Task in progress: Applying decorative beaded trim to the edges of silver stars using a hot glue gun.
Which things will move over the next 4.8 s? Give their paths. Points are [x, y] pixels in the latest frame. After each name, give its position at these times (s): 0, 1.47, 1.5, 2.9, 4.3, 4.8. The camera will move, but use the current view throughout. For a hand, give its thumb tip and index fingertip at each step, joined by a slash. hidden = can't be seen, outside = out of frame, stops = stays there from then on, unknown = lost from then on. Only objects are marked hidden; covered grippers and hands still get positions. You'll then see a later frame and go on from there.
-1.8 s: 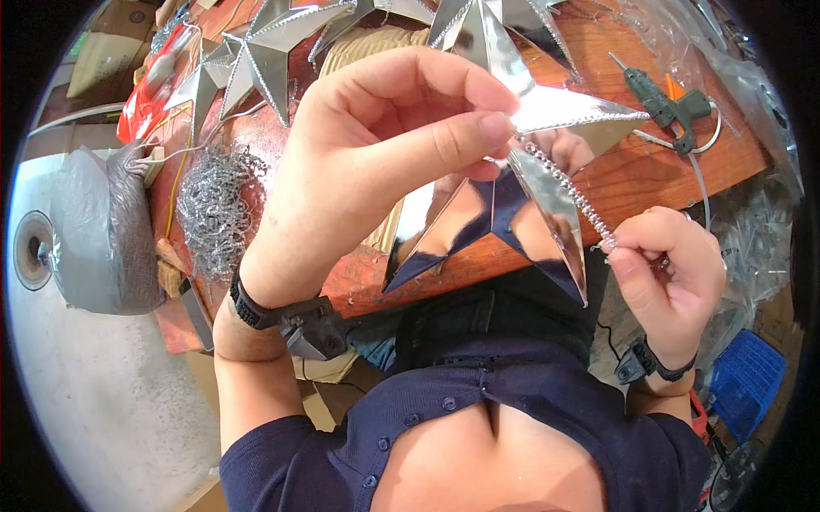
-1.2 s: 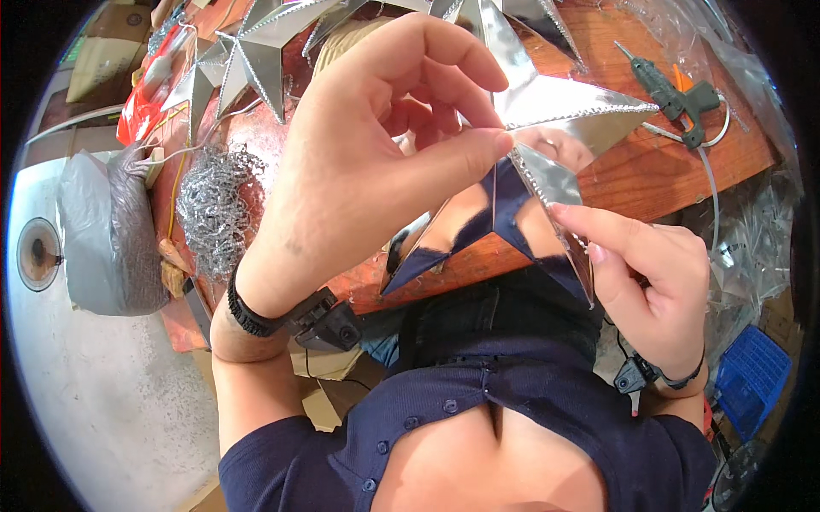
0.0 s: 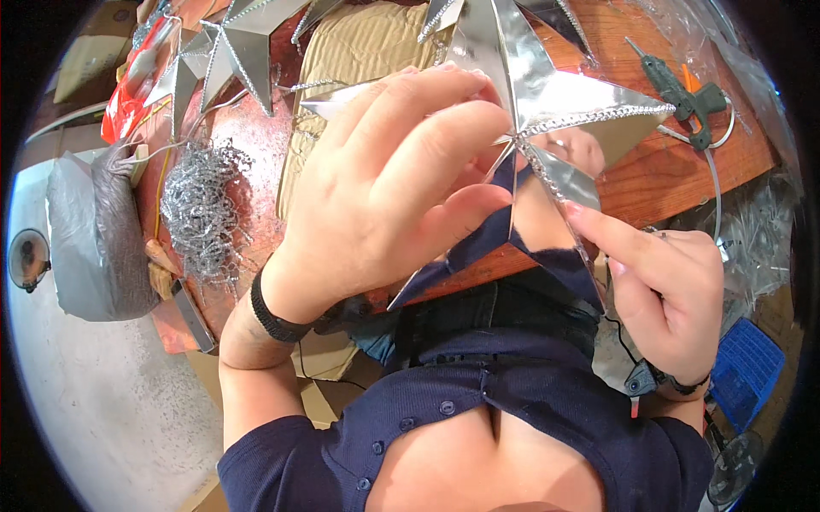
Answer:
silver beaded trim strand: [561, 198] [579, 223] [580, 223] [566, 206] [585, 240] [573, 231]
left hand: [497, 193]/[493, 113] [487, 181]/[511, 139] [485, 180]/[513, 139] [467, 164]/[514, 138] [464, 170]/[517, 140] [466, 169]/[507, 137]
right hand: [624, 260]/[580, 209] [643, 284]/[603, 232] [643, 288]/[607, 234] [627, 298]/[606, 259] [650, 326]/[651, 291] [624, 326]/[627, 322]

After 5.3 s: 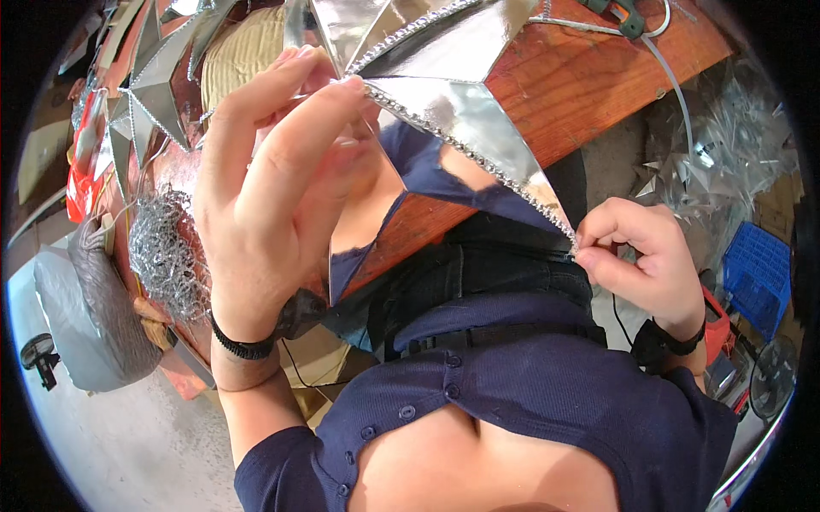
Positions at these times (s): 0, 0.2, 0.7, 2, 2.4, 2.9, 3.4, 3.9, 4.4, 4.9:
large silver star: [352, 79] [351, 79] [350, 79] [353, 79] [352, 76] [345, 82] [378, 115] [394, 88] [404, 86] [405, 83]
green hot glue gun: [615, 10] [615, 10] [615, 10] [615, 10] [615, 10] [615, 10] outside hidden [575, 136] [481, 127]
silver beaded trim strand: [477, 156] [475, 157] [476, 157] [474, 156] [474, 150] [467, 155] [498, 111] [496, 72] [484, 71] [451, 74]
left hand: [342, 132]/[350, 88] [342, 131]/[347, 88] [341, 131]/[347, 88] [345, 136]/[351, 89] [338, 131]/[353, 84] [315, 148]/[237, 48] [297, 204]/[276, 185] [344, 209]/[331, 135] [336, 211]/[336, 138] [334, 213]/[340, 142]
right hand: [580, 256]/[587, 249] [583, 253]/[588, 247] [588, 253]/[589, 248] [564, 231]/[558, 222] [558, 223]/[551, 202] [649, 31]/outside outside unknown

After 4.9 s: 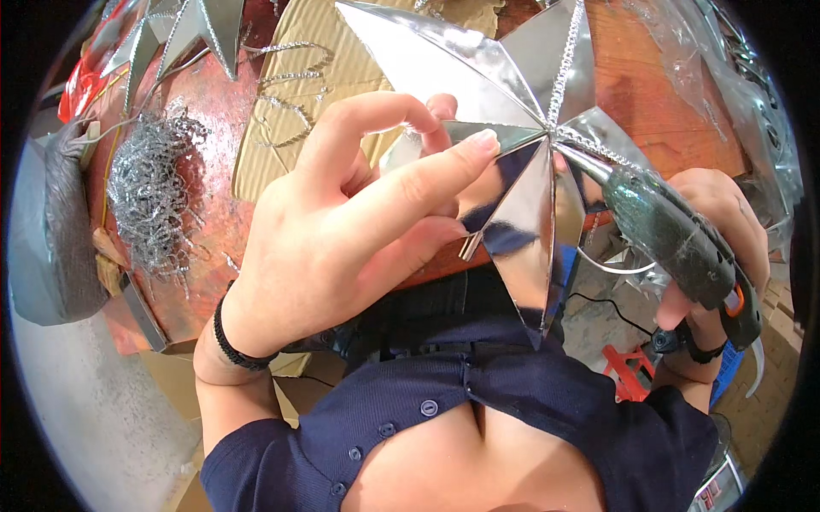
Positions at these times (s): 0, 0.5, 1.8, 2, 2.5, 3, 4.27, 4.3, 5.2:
large silver star: [551, 131] [556, 128] [553, 114] [555, 111] [556, 111] [557, 109] [560, 105] [559, 105] [486, 85]
green hot glue gun: [673, 237] [666, 238] [649, 313] [650, 315] [647, 320] [643, 327] [636, 345] [635, 342] [631, 349]
silver beaded trim strand: [594, 147] [598, 145] [622, 147] [623, 148] [624, 146] [624, 146] [627, 144] [626, 143] [640, 85]
left hand: [411, 213]/[475, 152] [414, 212]/[476, 149] [412, 207]/[466, 143] [419, 207]/[472, 141] [430, 210]/[472, 141] [435, 214]/[474, 143] [431, 205]/[473, 141] [431, 204]/[472, 141] [402, 142]/[409, 76]
right hand: [655, 315]/[675, 215] [660, 284]/[677, 207] [647, 322]/[668, 281] [649, 330]/[669, 285] [648, 330]/[669, 285] [656, 336]/[672, 291] [651, 359]/[664, 305] [648, 363]/[663, 308] [600, 398]/[638, 322]

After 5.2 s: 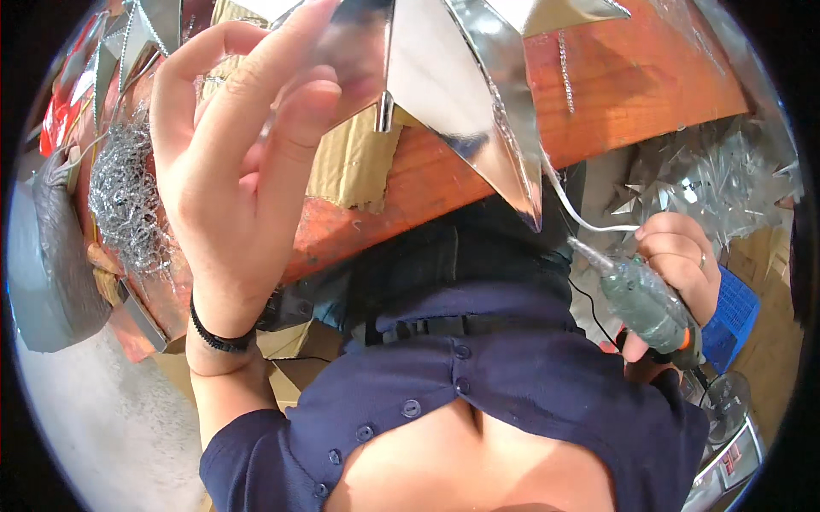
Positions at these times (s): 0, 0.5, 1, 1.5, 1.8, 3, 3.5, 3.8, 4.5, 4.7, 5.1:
large silver star: [442, 26] [448, 45] [452, 48] [454, 54] [450, 42] outside stops
green hot glue gun: [643, 301] [615, 299] [613, 296] [616, 290] [623, 291] [630, 19] stops
silver beaded trim strand: [615, 6] hidden hidden hidden [620, 27] [560, 3] stops
silver beaded trim strand: [236, 29] [236, 29] [236, 29] [236, 29] [236, 29] [236, 29] [236, 29] [236, 29] [236, 29] [245, 30] [210, 44]
left hand: [317, 81]/[314, 15] [321, 93]/[318, 25] [326, 93]/[324, 20] [330, 92]/[332, 22] [328, 90]/[328, 19] [171, 125]/[165, 127] [170, 141]/[167, 137] [166, 81]/[166, 76] [215, 60]/[221, 34] [226, 59]/[234, 27] [186, 75]/[184, 44]
right hand: [612, 361]/[649, 268] [590, 335]/[630, 262] [586, 329]/[631, 265] [595, 327]/[633, 262] [588, 346]/[622, 254] [669, 30]/outside [717, 77]/[683, 19] [744, 102]/[720, 48] [750, 148]/[741, 108] [745, 145]/[735, 104] [731, 145]/[724, 113]

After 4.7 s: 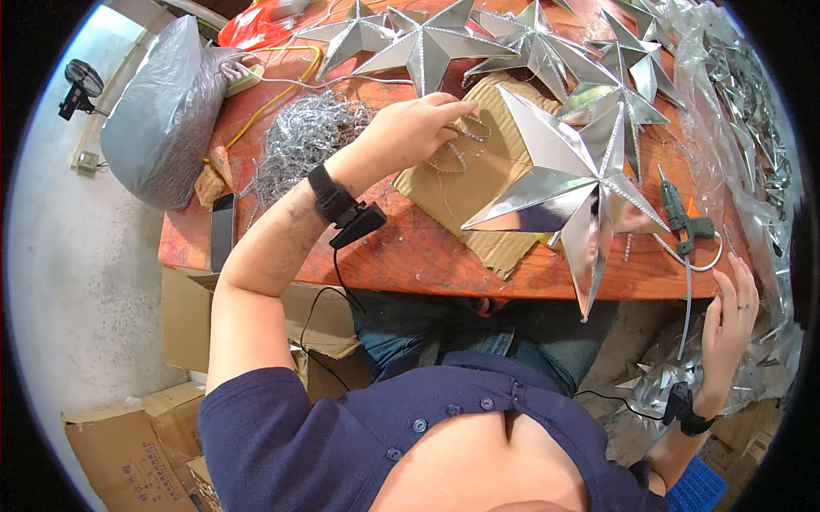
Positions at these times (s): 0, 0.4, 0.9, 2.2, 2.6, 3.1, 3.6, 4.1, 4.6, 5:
silver beaded trim strand: [474, 122] [453, 113] [459, 177] [457, 349] [669, 286] [737, 251] hidden hidden hidden [731, 243]
silver beaded trim strand: hidden hidden hidden hidden hidden [341, 176] [463, 160] [707, 177] [703, 191] [687, 211]
left hand: [454, 129]/[468, 113] [427, 117]/[436, 96] [409, 229]/[436, 204] [408, 247]/[430, 219] [383, 129]/[382, 119] [375, 110]/[370, 109] outside [684, 155]/[671, 149] [667, 149]/[657, 141] [673, 141]/[672, 130]
right hand: [728, 302]/[725, 273] [719, 306]/[717, 282] [707, 310]/[706, 288] [482, 335]/[468, 318] unknown

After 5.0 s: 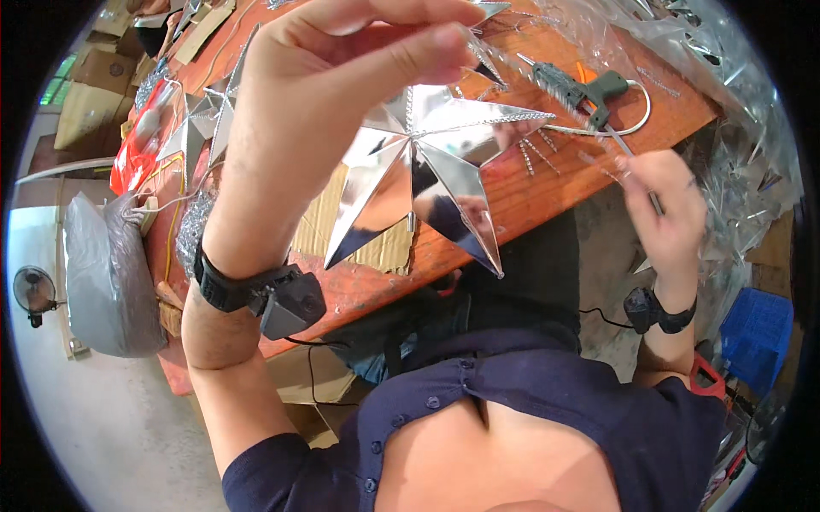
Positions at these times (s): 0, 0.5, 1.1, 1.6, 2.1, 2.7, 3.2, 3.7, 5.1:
silver beaded trim strand: [545, 90] [567, 266] [562, 338] [539, 318] [530, 319] [523, 304] [510, 296] [508, 291] [494, 173]
short silver beaded trim strand: [527, 159] [527, 159] [527, 159] [527, 159] [561, 151] [568, 135] [568, 135] [568, 135] hidden
left hand: [436, 33]/[440, 19] [526, 274]/[550, 276] [512, 388]/[525, 386] [502, 373]/[524, 367] [490, 375]/[514, 372] [471, 353]/[496, 348] [472, 350]/[489, 341] [458, 346]/[485, 338] [436, 169]/[444, 128]
right hand: [633, 172]/[636, 150] [571, 276]/[567, 249] [627, 315]/[634, 299] [561, 194]/[570, 181] [596, 182]/[607, 179] [721, 86]/[720, 85] [666, 75]/[679, 86] [698, 146]/[700, 152] [526, 186]/[529, 152]

